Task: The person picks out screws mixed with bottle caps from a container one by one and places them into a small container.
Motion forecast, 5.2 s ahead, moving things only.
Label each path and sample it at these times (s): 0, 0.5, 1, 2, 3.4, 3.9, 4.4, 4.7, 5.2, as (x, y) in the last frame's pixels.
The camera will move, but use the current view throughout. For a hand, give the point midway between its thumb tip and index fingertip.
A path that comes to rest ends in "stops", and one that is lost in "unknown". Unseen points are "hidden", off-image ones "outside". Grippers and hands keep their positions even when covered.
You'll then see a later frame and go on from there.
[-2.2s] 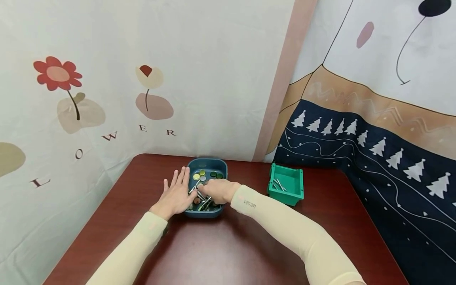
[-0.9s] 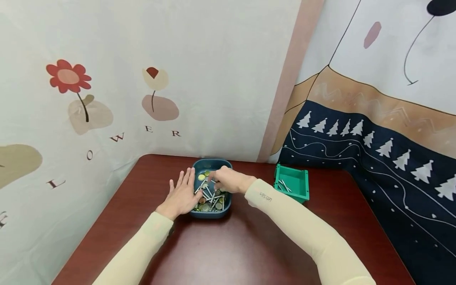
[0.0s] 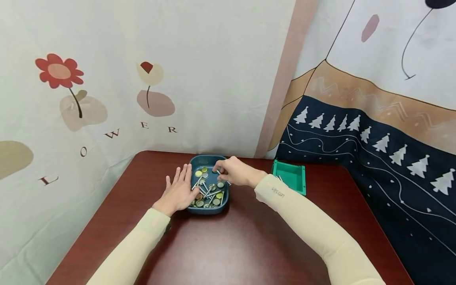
silver screw: (219, 175) (234, 178) (243, 174) (263, 169) (287, 170) (290, 174) (290, 178) stops
right hand: (208, 177) (218, 175) (228, 171) (249, 166) (274, 165) (276, 171) (276, 173) (275, 170) (271, 164)

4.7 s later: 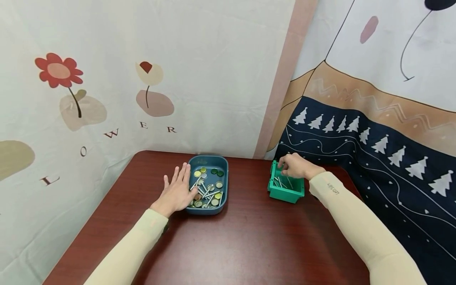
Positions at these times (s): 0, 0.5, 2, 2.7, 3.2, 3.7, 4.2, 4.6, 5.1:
right hand: (274, 171) (270, 165) (225, 177) (207, 190) (198, 195) (199, 197) (200, 197) (201, 197) (204, 193)

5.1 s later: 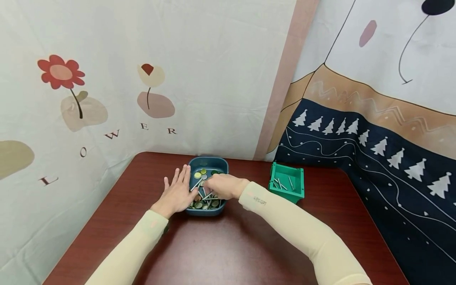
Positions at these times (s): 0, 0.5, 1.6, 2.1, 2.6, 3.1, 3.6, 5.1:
silver screw: (209, 193) (213, 189) (226, 175) (240, 173) (252, 168) (265, 167) (277, 168) (284, 177)
right hand: (204, 195) (208, 190) (219, 175) (231, 174) (244, 169) (257, 167) (269, 167) (276, 174)

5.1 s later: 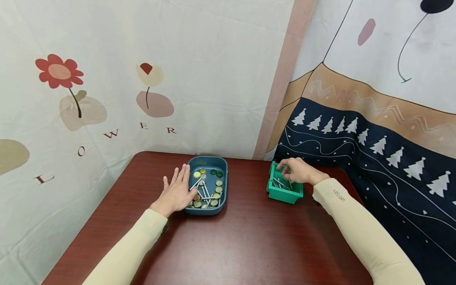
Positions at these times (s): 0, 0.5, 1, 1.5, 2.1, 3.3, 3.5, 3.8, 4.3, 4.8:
silver screw: (283, 176) (282, 185) stops
right hand: (275, 173) (274, 170) (271, 168) (264, 167) (251, 168) (209, 181) (205, 185) (200, 190) (195, 198) (199, 196)

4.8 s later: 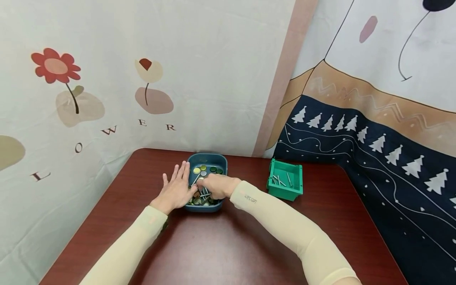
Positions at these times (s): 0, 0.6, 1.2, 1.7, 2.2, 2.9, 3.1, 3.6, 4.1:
silver screw: (204, 191) (205, 189) (207, 184) (211, 177) (222, 174) (241, 171) (246, 169) (261, 167) (272, 167)
right hand: (198, 193) (199, 190) (199, 186) (203, 181) (214, 177) (233, 173) (238, 171) (254, 169) (264, 167)

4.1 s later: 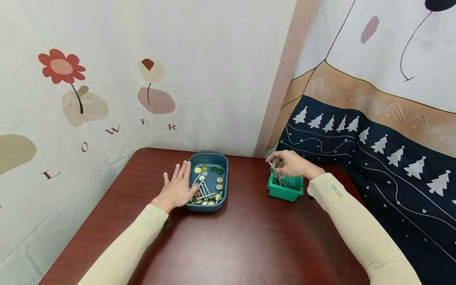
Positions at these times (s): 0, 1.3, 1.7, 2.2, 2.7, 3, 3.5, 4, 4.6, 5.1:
silver screw: (273, 167) (282, 170) (280, 179) stops
right hand: (264, 167) (275, 171) (276, 170) (269, 166) (260, 165) (255, 166) (241, 169) (224, 175) (206, 190) (205, 198)

